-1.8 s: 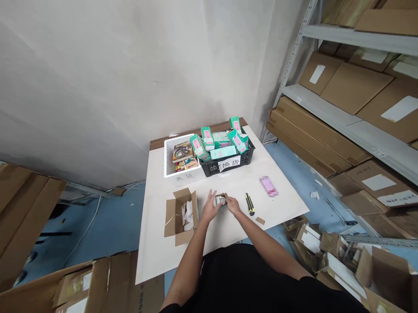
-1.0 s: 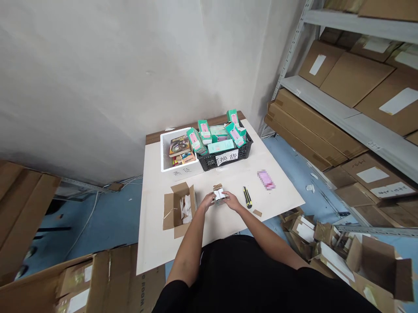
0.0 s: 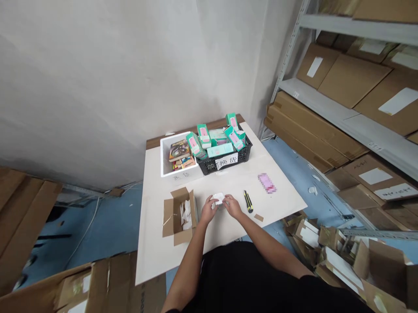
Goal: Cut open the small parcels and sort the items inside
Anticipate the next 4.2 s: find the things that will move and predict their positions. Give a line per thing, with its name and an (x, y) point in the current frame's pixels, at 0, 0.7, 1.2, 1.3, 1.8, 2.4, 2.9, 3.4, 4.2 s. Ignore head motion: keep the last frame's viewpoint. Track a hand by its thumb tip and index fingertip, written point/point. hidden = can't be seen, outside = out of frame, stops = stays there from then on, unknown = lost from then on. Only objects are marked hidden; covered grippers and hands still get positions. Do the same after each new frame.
green and pink product box: (218, 200) (217, 195) (210, 178) (209, 176) (219, 163) (210, 150) (212, 149) (221, 150) (221, 150)
long mint-green product box: (220, 150) (220, 150) (220, 150) (220, 150) (220, 150) (213, 141) (216, 136) (218, 141) (225, 137)
left hand: (218, 207)/(219, 201) (216, 199)/(213, 193) (206, 184)/(202, 175) (204, 181)/(200, 172) (214, 163)/(210, 156) (217, 145)/(213, 148) (218, 141)/(217, 144) (213, 157)/(211, 159) (178, 220)/(178, 211)
right hand: (224, 203)/(222, 203) (219, 198)/(221, 196) (213, 179)/(215, 175) (212, 179)/(213, 173) (222, 164)/(222, 157) (218, 145)/(214, 143) (220, 140)/(217, 138) (225, 147)/(219, 143) (187, 207)/(180, 200)

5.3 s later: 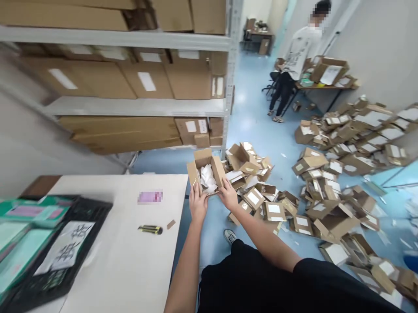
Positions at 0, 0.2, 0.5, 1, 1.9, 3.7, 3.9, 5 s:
open cardboard box with white packing: (206, 175) (237, 163) (244, 159) (244, 159) hidden hidden hidden hidden
left hand: (208, 197)/(210, 196) (234, 179)/(238, 177) (238, 177)/(241, 169) (181, 219)/(174, 210) unknown
right hand: (219, 194)/(218, 192) (247, 180)/(247, 175) (252, 176)/(253, 167) (200, 197)/(192, 188) outside outside outside outside

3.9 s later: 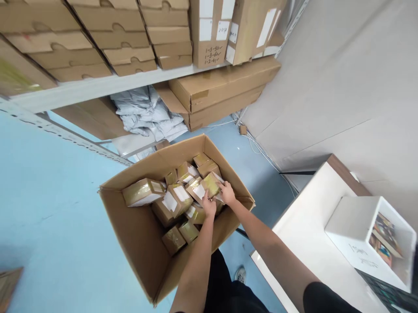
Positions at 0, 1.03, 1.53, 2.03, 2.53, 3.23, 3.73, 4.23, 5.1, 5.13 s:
small taped parcel with white label: (212, 185) (346, 292) (344, 284) (346, 286) (340, 280) (337, 291) (344, 297) (344, 297) (344, 295) (344, 294)
black and yellow utility knife: outside outside outside outside outside outside (346, 282) (335, 290) (344, 312) (345, 312)
left hand: (215, 196)/(209, 187) (341, 296)/(337, 285) (344, 290)/(335, 259) (337, 295)/(335, 269) (335, 287)/(345, 264) (333, 299)/(338, 271) outside/(338, 276) outside/(339, 279) (343, 310)/(339, 280) (343, 309)/(338, 279)
right hand: (223, 191)/(217, 183) (350, 309)/(345, 301) (346, 299)/(362, 289) (343, 309)/(356, 299) outside outside (362, 304)/(358, 285) (345, 311)/(349, 293) outside outside

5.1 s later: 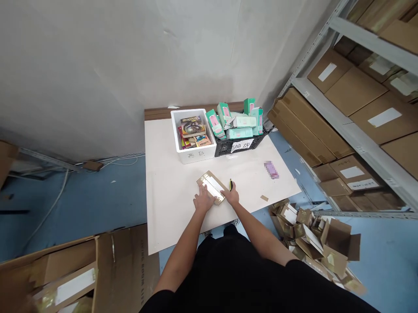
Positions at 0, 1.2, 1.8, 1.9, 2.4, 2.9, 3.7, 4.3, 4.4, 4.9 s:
small taped parcel with white label: (213, 187) (216, 189) (216, 188) (216, 188) (216, 189) (220, 189) (216, 189) (218, 202) (218, 201) (212, 194)
black and yellow utility knife: (231, 186) (233, 179) (241, 195) (239, 195) (237, 200) (233, 198) (235, 188) (236, 181) (240, 188) (235, 196)
left hand: (215, 196)/(206, 185) (221, 198)/(218, 190) (222, 197)/(220, 187) (222, 197)/(219, 187) (222, 198)/(221, 187) (212, 188)/(212, 180) (217, 199)/(225, 185) (224, 206)/(218, 194) (226, 208)/(220, 195) (217, 202)/(215, 188)
right hand: (222, 191)/(233, 182) (227, 187)/(233, 176) (238, 188)/(238, 194) (236, 187)/(237, 196) (235, 195)/(236, 205) (228, 196)/(232, 199) unknown

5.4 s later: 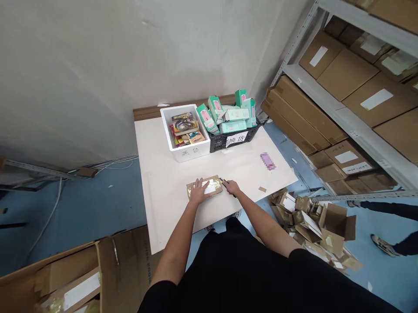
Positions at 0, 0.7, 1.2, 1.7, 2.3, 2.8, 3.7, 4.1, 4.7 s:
small taped parcel with white label: (204, 188) (204, 187) (205, 187) (215, 190) (203, 197) (206, 186) (203, 190) (203, 189) (208, 185)
black and yellow utility knife: (227, 185) (226, 186) (229, 190) (228, 180) (224, 189) (221, 187) (200, 181) (206, 192) (227, 187)
left hand: (211, 194)/(208, 182) (211, 194)/(208, 182) (211, 194)/(208, 181) (214, 192)/(211, 185) (193, 199)/(191, 194) (205, 194)/(195, 185) (203, 199)/(196, 183) (202, 199)/(195, 183) (210, 193)/(199, 183)
right hand: (220, 181)/(225, 187) (220, 180)/(224, 187) (225, 189)/(231, 194) (224, 178)/(227, 181) (222, 181)/(221, 185) (218, 178)/(217, 182) (199, 189)/(196, 180) (204, 203)/(202, 193) (221, 191)/(228, 182)

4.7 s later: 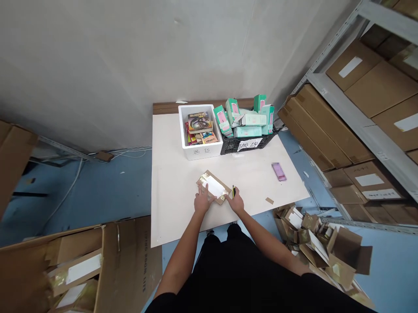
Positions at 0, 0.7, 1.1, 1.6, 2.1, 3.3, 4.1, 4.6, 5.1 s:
small taped parcel with white label: (214, 187) (221, 189) (220, 189) (220, 188) (224, 186) (227, 190) (229, 189) (221, 185) (220, 187)
black and yellow utility knife: (233, 192) (247, 185) (245, 187) (251, 190) (231, 168) (252, 188) (262, 195) (260, 194) (258, 193)
left hand: (215, 196)/(206, 184) (226, 194)/(219, 186) (228, 194)/(221, 187) (225, 191)/(218, 183) (217, 200)/(216, 194) (231, 197)/(228, 187) (225, 193)/(220, 181) (219, 189)/(207, 184) (218, 190)/(207, 188)
right hand: (226, 195)/(235, 187) (241, 180)/(242, 184) (237, 183)/(242, 189) (243, 186)/(246, 192) (227, 173)/(231, 172) (244, 183)/(248, 191) (257, 191)/(258, 195) (249, 187)/(249, 181) (226, 184)/(231, 176)

